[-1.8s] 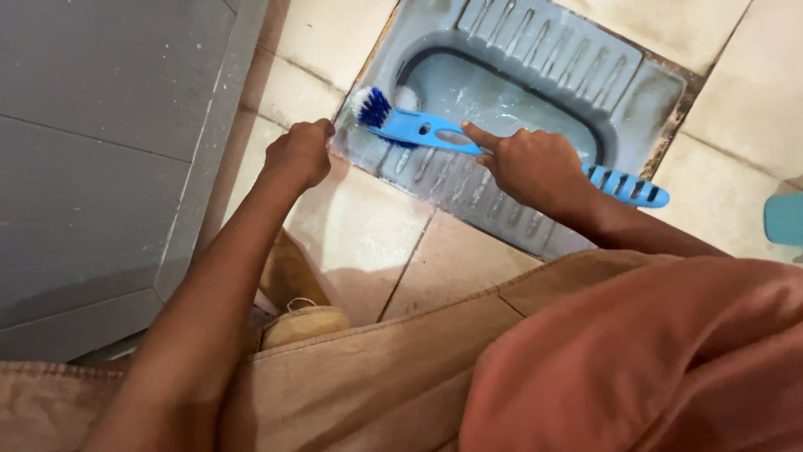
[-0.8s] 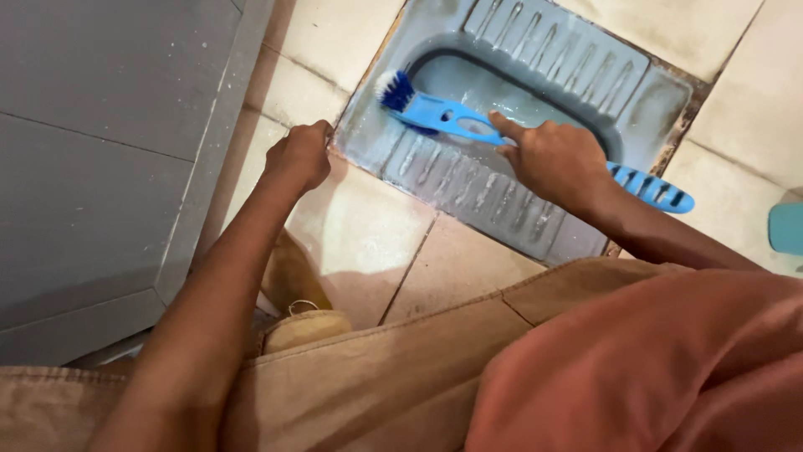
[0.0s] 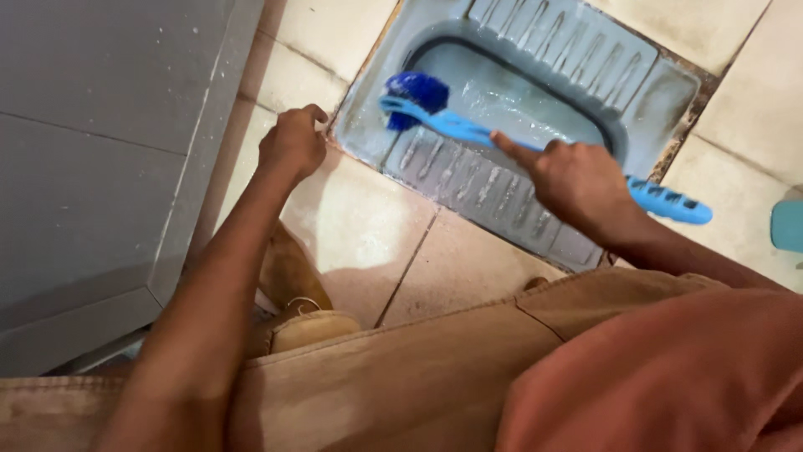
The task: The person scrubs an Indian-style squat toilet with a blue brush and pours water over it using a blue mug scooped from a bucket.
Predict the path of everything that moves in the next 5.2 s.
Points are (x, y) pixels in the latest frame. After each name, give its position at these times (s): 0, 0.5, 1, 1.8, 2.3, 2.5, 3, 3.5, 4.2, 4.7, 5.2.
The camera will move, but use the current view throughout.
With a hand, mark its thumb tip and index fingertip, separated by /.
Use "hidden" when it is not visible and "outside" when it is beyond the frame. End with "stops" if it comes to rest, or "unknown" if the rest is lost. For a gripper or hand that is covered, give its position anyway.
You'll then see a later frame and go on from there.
blue toilet brush: (533, 153) (531, 173) (571, 223) (528, 210) (550, 194) (532, 226) (560, 157) (480, 171) (428, 164) (456, 112) (448, 142)
left hand: (320, 137)/(323, 122) (318, 137)/(322, 120) (317, 135)/(320, 119) (318, 130)/(320, 114) (318, 129)/(318, 114) (319, 127)/(318, 112) (325, 117)/(326, 102) (328, 92)/(329, 78) (269, 62)/(277, 44) (274, 61)/(280, 43) (271, 69)/(277, 52)
right hand: (545, 171)/(496, 139) (545, 186)/(491, 151) (567, 266)/(530, 211) (542, 237)/(504, 199) (559, 220)/(512, 180) (535, 259)/(498, 203) (531, 182)/(493, 154) (458, 187)/(434, 156) (427, 176)/(411, 148) (453, 132)/(438, 103) (444, 150)/(427, 124)

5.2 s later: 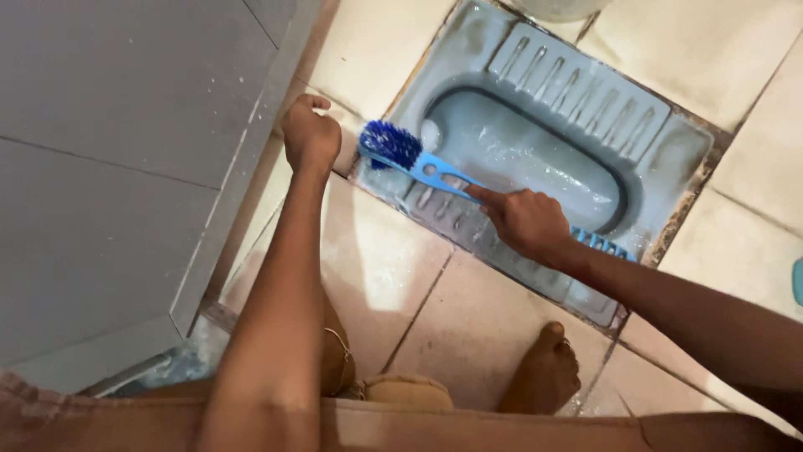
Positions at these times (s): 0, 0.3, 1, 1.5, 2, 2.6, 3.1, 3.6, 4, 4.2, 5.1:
blue toilet brush: (492, 198) (482, 197) (524, 231) (553, 275) (593, 257) (617, 253) (632, 271) (648, 289) (656, 275) (657, 316) (705, 286)
left hand: (320, 122)/(326, 106) (322, 124)/(329, 107) (342, 133)/(348, 115) (568, 281)/(561, 231) (594, 273)/(593, 253) (628, 282)/(623, 260) (639, 291)/(637, 272) (660, 309)/(658, 285) (663, 296)/(656, 277) (671, 334)/(662, 316) (714, 300)/(711, 286)
right hand: (488, 206)/(471, 181) (488, 218)/(470, 191) (525, 241)/(504, 214) (576, 301)/(562, 253) (626, 291)/(611, 252) (663, 295)/(645, 253) (677, 310)/(658, 271) (694, 319)/(677, 285) (698, 304)/(682, 266) (714, 347)/(682, 307) (760, 330)/(737, 289)

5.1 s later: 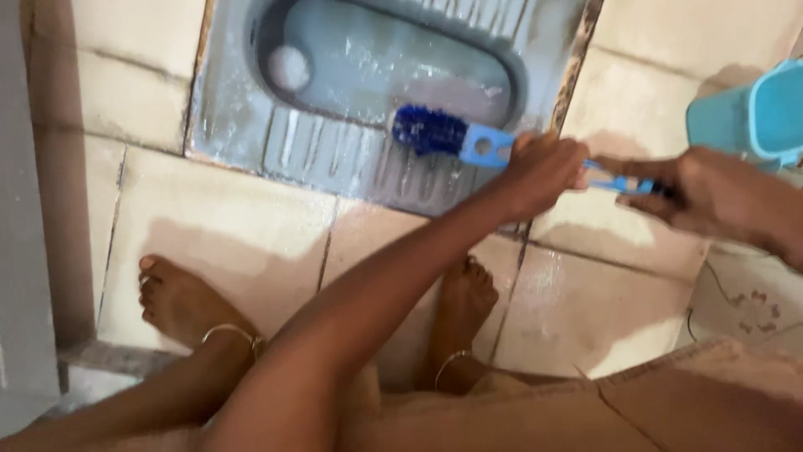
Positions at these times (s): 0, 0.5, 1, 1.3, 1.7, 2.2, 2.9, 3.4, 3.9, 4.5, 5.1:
blue toilet brush: (577, 169) (584, 185) (591, 226) (619, 268) (621, 290) (643, 309) (609, 265) (423, 117) (379, 164) (321, 157) (323, 104)
left hand: (587, 183)/(584, 167) (596, 204)/(588, 189) (592, 240)/(589, 228) (611, 271)/(611, 258) (612, 294)/(612, 283) (637, 322)/(644, 307) (607, 282)/(611, 260) (419, 133)/(431, 109) (381, 160)/(383, 137) (304, 124)/(270, 56) (333, 145)/(332, 71)
right hand: (627, 209)/(608, 165) (632, 225)/(614, 180) (625, 268)/(613, 215) (657, 302)/(642, 253) (656, 328)/(638, 272) (676, 346)/(669, 295) (640, 309)/(629, 254) (471, 155)/(444, 110) (428, 190)/(391, 136) (386, 162)/(338, 131) (388, 141)/(363, 115)

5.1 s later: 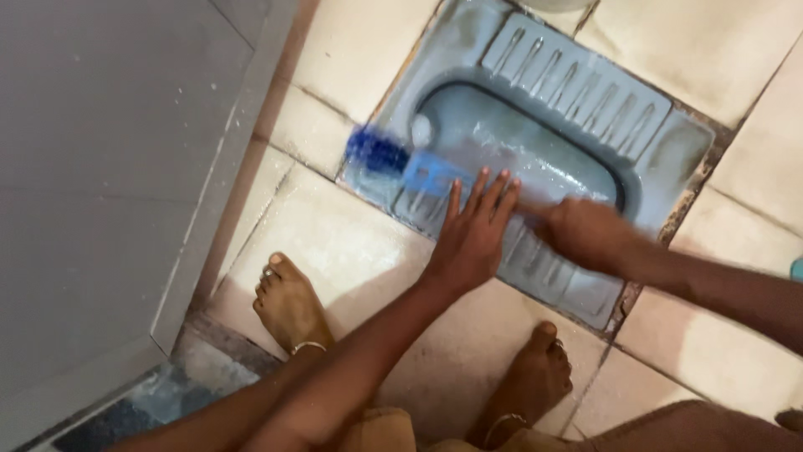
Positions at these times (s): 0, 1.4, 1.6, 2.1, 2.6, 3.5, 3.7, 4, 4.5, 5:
blue toilet brush: (489, 198) (519, 224) (518, 225) (513, 196) (670, 223) (636, 174) (582, 148) (696, 254) (588, 236) (560, 198)
left hand: (489, 230)/(514, 178) (494, 237)/(506, 193) (466, 216)/(467, 168) (474, 239)/(475, 189) (492, 250)/(507, 202) (514, 253)/(532, 213) (515, 253)/(533, 214) (515, 247)/(533, 212) (527, 256)/(551, 226) (524, 254)/(545, 226)
right hand: (531, 239)/(513, 214) (513, 232)/(501, 233) (512, 241)/(502, 235) (502, 206)/(491, 201) (688, 241)/(657, 224) (651, 207)/(631, 164) (615, 173)/(585, 136) (714, 264)/(695, 232) (602, 241)/(592, 210) (568, 208)/(557, 176)

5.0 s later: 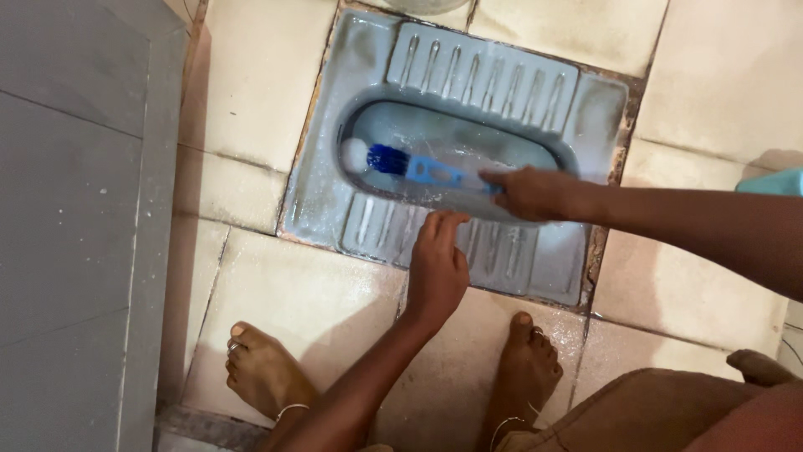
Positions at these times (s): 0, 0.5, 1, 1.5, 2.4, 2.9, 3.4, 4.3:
blue toilet brush: (483, 181) (432, 128) (404, 161) (425, 129) (469, 158) (495, 204) (480, 177) (573, 203)
left hand: (450, 249)/(462, 217) (448, 245)/(461, 213) (421, 221)/(428, 186) (411, 213)/(417, 179) (430, 227)/(437, 198) (439, 227)/(447, 201) (441, 235)/(449, 209) (443, 237)/(449, 215)
right hand: (492, 189)/(476, 159) (463, 143)/(432, 120) (416, 174)/(405, 156) (447, 140)/(420, 122) (490, 186)/(481, 162) (509, 215)/(494, 181) (494, 189)/(482, 164) (589, 213)/(571, 183)

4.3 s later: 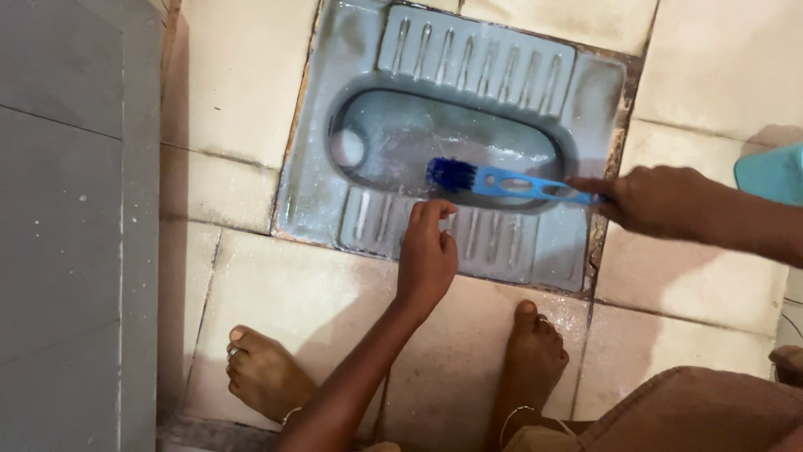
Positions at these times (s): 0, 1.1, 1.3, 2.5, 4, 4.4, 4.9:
blue toilet brush: (571, 193) (467, 106) (560, 107) (374, 173) (565, 205) (531, 202) (492, 184)
left hand: (444, 235)/(450, 212) (447, 237)/(453, 212) (438, 227)/(444, 203) (352, 170)/(334, 145) (542, 182)/(538, 199) (543, 198)/(537, 220) (480, 195)/(488, 215)
right hand: (588, 202)/(568, 173) (513, 119)/(469, 91) (608, 124)/(555, 95) (375, 187)/(381, 198) (578, 204)/(571, 216) (533, 191)/(519, 202) (506, 160)/(479, 174)

